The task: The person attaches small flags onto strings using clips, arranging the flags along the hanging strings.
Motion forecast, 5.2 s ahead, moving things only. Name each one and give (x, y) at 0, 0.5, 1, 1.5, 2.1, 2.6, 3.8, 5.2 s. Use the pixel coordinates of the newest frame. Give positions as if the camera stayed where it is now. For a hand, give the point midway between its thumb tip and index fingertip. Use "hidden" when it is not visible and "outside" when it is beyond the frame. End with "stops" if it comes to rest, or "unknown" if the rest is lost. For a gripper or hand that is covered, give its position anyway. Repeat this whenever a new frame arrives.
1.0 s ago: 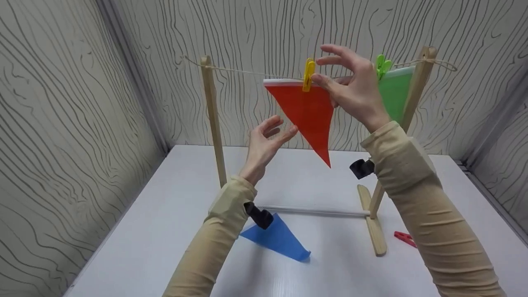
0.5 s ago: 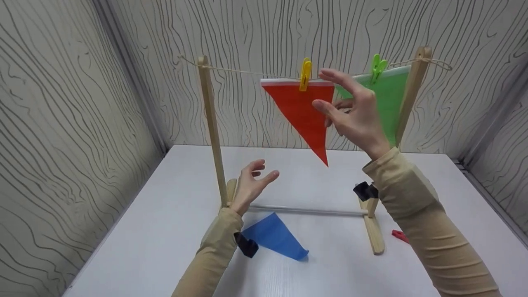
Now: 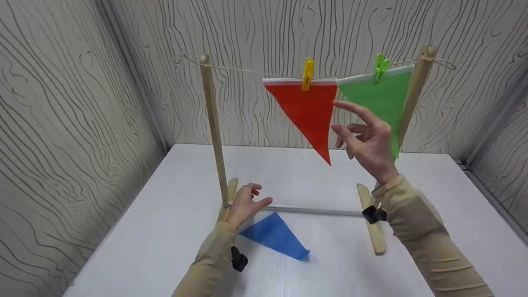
red clothespin: (405, 237) (405, 237) (405, 237) (405, 237) (405, 237) (405, 237) (391, 228) (390, 223)
left hand: (273, 201) (268, 217) (265, 224) (262, 228) (261, 230) (262, 231) (261, 229) (259, 220)
right hand: (342, 124) (348, 150) (359, 175) (374, 193) (399, 212) (413, 225) (406, 228) (404, 234)

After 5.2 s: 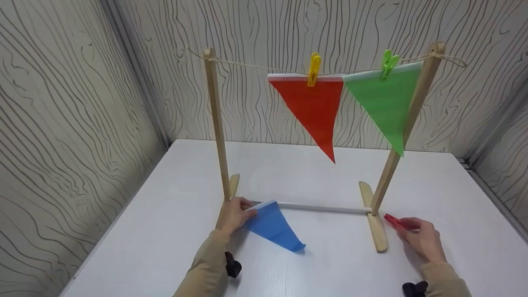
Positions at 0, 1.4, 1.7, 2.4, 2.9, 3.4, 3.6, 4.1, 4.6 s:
blue triangular flag: (272, 225) (263, 191) (260, 192) (255, 177) (257, 167) (257, 158) (257, 155) (251, 139) (245, 131)
red clothespin: (394, 222) (401, 197) (400, 196) (390, 187) (388, 179) (377, 165) (370, 157) (350, 140) (334, 118)
left hand: (260, 216) (250, 188) (249, 184) (239, 174) (236, 164) (234, 155) (233, 151) (225, 137) (219, 124)
right hand: (406, 233) (409, 208) (412, 205) (406, 195) (402, 188) (392, 173) (385, 164) (365, 144) (350, 121)

